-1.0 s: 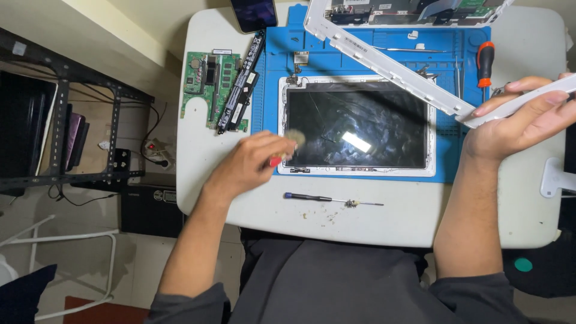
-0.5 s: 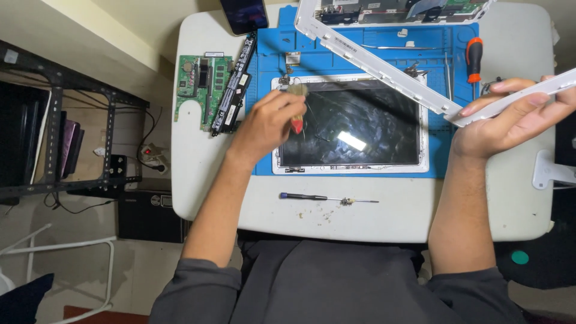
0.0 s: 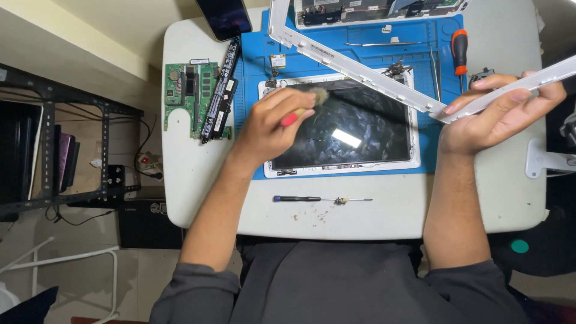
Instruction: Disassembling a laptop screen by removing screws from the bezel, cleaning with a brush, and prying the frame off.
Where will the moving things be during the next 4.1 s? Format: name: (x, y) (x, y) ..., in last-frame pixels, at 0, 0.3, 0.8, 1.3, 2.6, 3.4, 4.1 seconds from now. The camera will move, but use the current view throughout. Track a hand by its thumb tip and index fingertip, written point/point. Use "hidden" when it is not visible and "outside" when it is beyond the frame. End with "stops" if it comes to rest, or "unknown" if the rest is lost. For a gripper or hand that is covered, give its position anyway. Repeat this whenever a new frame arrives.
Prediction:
red-handled cleaning brush: (304, 106) (322, 133) (346, 139) (389, 164) (407, 132) (403, 138) (402, 172)
white plastic screen bezel: (400, 92) (407, 91) (409, 90) (410, 87) (420, 84) (426, 88) (423, 88)
left hand: (305, 113)/(309, 109) (299, 142)/(323, 144) (333, 143)/(347, 145) (388, 170)/(385, 170) (396, 141)/(417, 139) (380, 144)/(406, 149) (380, 162)/(403, 170)
right hand: (522, 94)/(525, 76) (526, 98)/(526, 83) (532, 98)/(532, 82) (532, 99)/(530, 86) (537, 106)/(543, 85) (537, 100)/(536, 85) (535, 101)/(532, 88)

